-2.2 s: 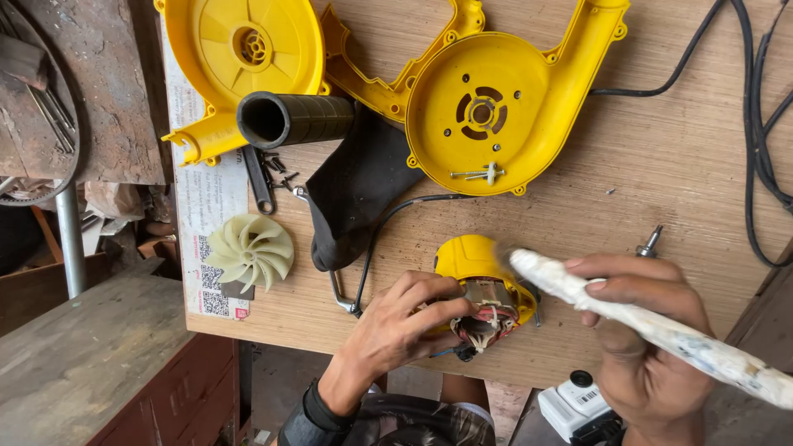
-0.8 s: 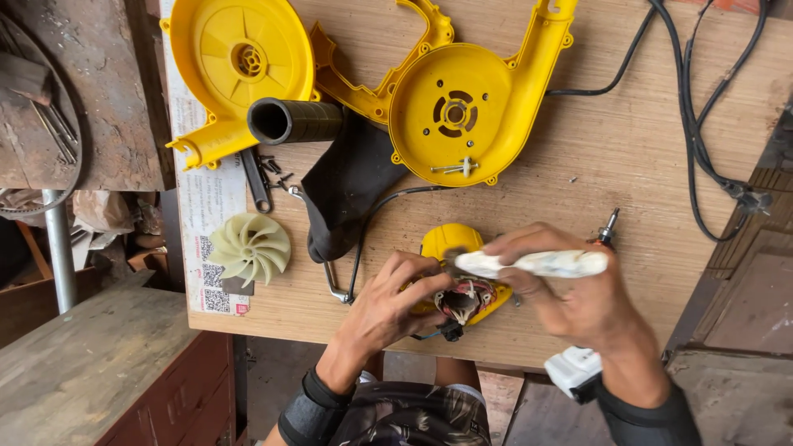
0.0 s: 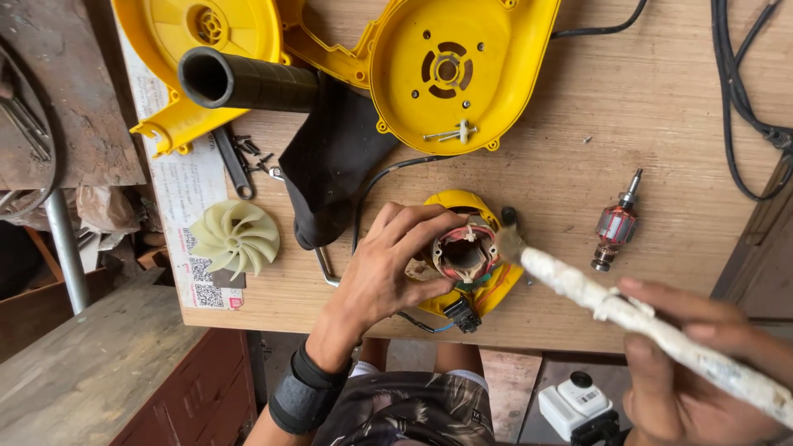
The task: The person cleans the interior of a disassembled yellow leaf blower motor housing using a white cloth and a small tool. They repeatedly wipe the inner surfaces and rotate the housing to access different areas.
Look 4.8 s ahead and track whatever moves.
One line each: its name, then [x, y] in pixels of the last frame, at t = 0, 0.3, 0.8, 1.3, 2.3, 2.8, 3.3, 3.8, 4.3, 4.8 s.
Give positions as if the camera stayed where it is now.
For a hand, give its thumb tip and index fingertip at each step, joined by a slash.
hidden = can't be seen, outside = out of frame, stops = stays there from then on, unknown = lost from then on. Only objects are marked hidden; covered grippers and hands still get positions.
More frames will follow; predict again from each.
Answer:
white-handled brush: [638, 318] [623, 319] [624, 329] [539, 327] [486, 279] [517, 294] [577, 312] [616, 323] [542, 340] [544, 315]
motor stator with red windings: [465, 253] [462, 249] [449, 247] [453, 251] [463, 249] [466, 247] [466, 253] stops
left hand: [448, 289]/[457, 218] [447, 282]/[454, 214] [434, 273]/[437, 213] [435, 277]/[445, 220] [450, 281]/[455, 216] [448, 280]/[457, 216] [455, 284]/[458, 217] [447, 279]/[457, 219] [459, 286]/[460, 228] [449, 295]/[460, 229]
right hand: [658, 341]/[686, 318] [622, 335]/[664, 322] [644, 349]/[653, 322] [516, 329]/[510, 274] [474, 295]/[480, 266] [513, 310]/[532, 291] unknown

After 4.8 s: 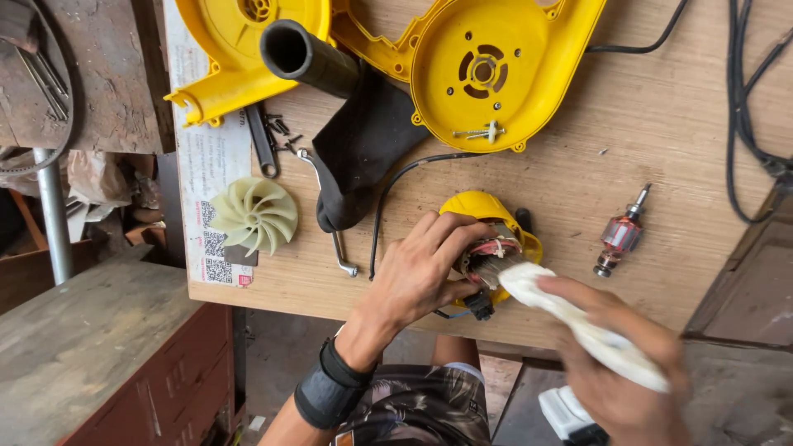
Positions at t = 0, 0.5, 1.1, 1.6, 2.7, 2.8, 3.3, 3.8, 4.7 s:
white-handled brush: [576, 317] [527, 296] [549, 288] [613, 327] [531, 255] [527, 254] [528, 253] [513, 241] [515, 241]
motor stator with red windings: [491, 256] [492, 256] [488, 254] [480, 238] [494, 241] [494, 241] [492, 242] [487, 230] [484, 228]
left hand: [471, 294]/[490, 231] [473, 289]/[492, 230] [473, 288]/[484, 227] [472, 274]/[476, 216] [475, 266]/[501, 213] [480, 267]/[504, 214] [481, 270]/[489, 209] [476, 252]/[483, 200] [469, 252]/[484, 195]
right hand: [563, 327]/[609, 310] [509, 301]/[545, 283] [532, 289]/[565, 277] [580, 311]/[605, 312] [499, 272]/[511, 211] [501, 272]/[511, 212] [505, 275]/[512, 217] [496, 265]/[509, 205] [494, 261]/[507, 202]

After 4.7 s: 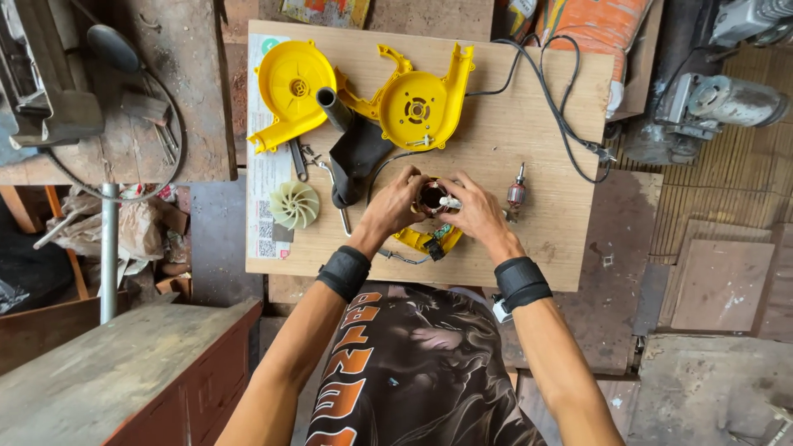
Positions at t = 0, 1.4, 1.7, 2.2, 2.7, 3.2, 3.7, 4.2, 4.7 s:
white-handled brush: [451, 203] [456, 180] [459, 180] [462, 185] [453, 195] [448, 198] [448, 198] [456, 202] [455, 201]
left hand: [424, 215]/[427, 175] [424, 200]/[416, 184] [425, 200]/[415, 182] [423, 202]/[416, 181] [421, 220]/[421, 177] [427, 213]/[423, 179] [434, 228]/[426, 175] [426, 228]/[426, 175] [423, 232]/[427, 177]
right hand: [441, 219]/[442, 179] [449, 199]/[459, 196] [450, 199]/[460, 195] [449, 203]/[457, 195] [456, 214]/[441, 174] [446, 215]/[439, 182] [441, 216]/[437, 181] stops

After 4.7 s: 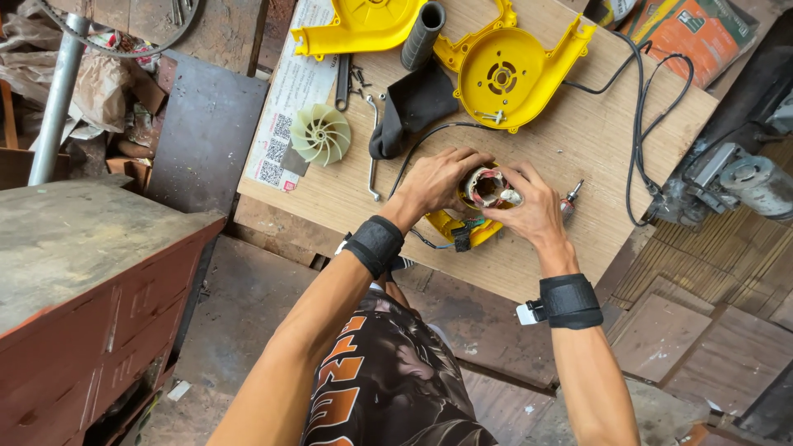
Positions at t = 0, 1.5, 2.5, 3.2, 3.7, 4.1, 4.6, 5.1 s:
left hand: [458, 218]/[490, 158] [472, 225]/[499, 169] [461, 205]/[477, 168] [466, 212]/[489, 175] [465, 214]/[482, 175] [470, 211]/[491, 172] [472, 204]/[495, 165] [473, 201]/[497, 161]

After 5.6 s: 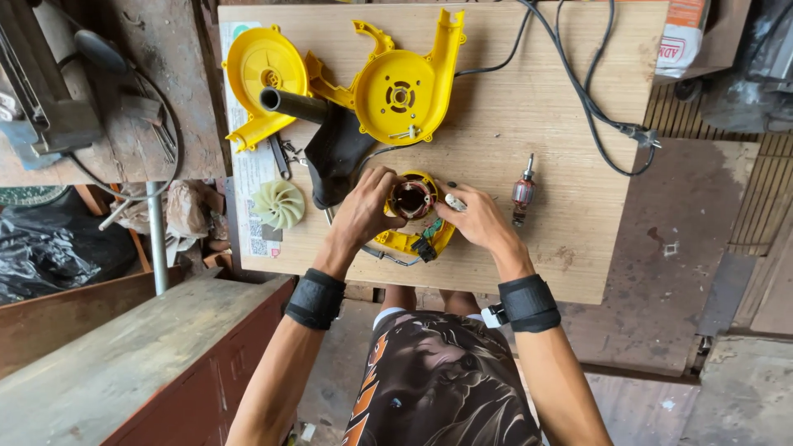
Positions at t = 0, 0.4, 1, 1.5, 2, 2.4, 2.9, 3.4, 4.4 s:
white-handled brush: [456, 203] [470, 204] [484, 215] [446, 236] [458, 231] [459, 217] [426, 202] [419, 196] [424, 242]
yellow motor housing: [415, 219] [427, 219] [453, 210] [429, 211] [432, 214] [435, 205] stops
left hand: [401, 224]/[400, 181] [413, 224]/[400, 182] [405, 229]/[404, 186] [402, 232]/[405, 184] [403, 228]/[402, 183] [393, 223]/[402, 172] [400, 211]/[407, 166] [396, 202]/[410, 164] [402, 214]/[399, 166]
right hand: [437, 207]/[446, 186] [445, 208]/[453, 185] [460, 216]/[468, 192] [433, 237]/[432, 204] [425, 233]/[428, 210] [432, 223]/[424, 205] [429, 213]/[413, 186] [429, 207]/[426, 200] [420, 248]/[417, 243]

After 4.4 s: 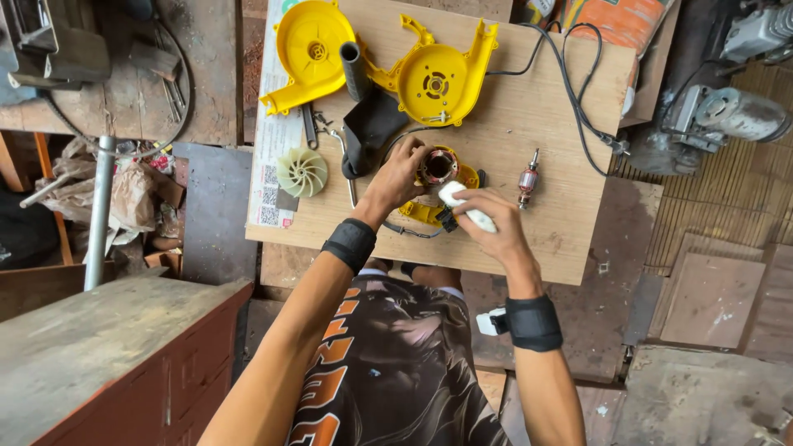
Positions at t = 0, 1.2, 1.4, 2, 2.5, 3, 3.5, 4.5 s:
white-handled brush: [466, 207] [494, 192] [524, 185] [493, 164] [483, 155] [486, 155] [475, 146] [493, 147]
motor stator with red windings: [436, 167] [444, 166] [445, 167] [449, 170] [448, 168] [450, 167] [446, 170] [455, 167]
left hand: [427, 194]/[433, 146] [436, 194]/[437, 149] [436, 194]/[436, 149] [452, 189]/[443, 151] [451, 187]/[442, 150] [444, 177]/[436, 152] [434, 173]/[424, 169] [435, 182]/[428, 152]
right hand: [460, 214]/[459, 208] [487, 187]/[492, 187] [519, 180]/[520, 183] [476, 166]/[480, 160] [469, 154]/[477, 142] [468, 157]/[468, 153] [458, 168]/[465, 164] [474, 162]/[480, 158]

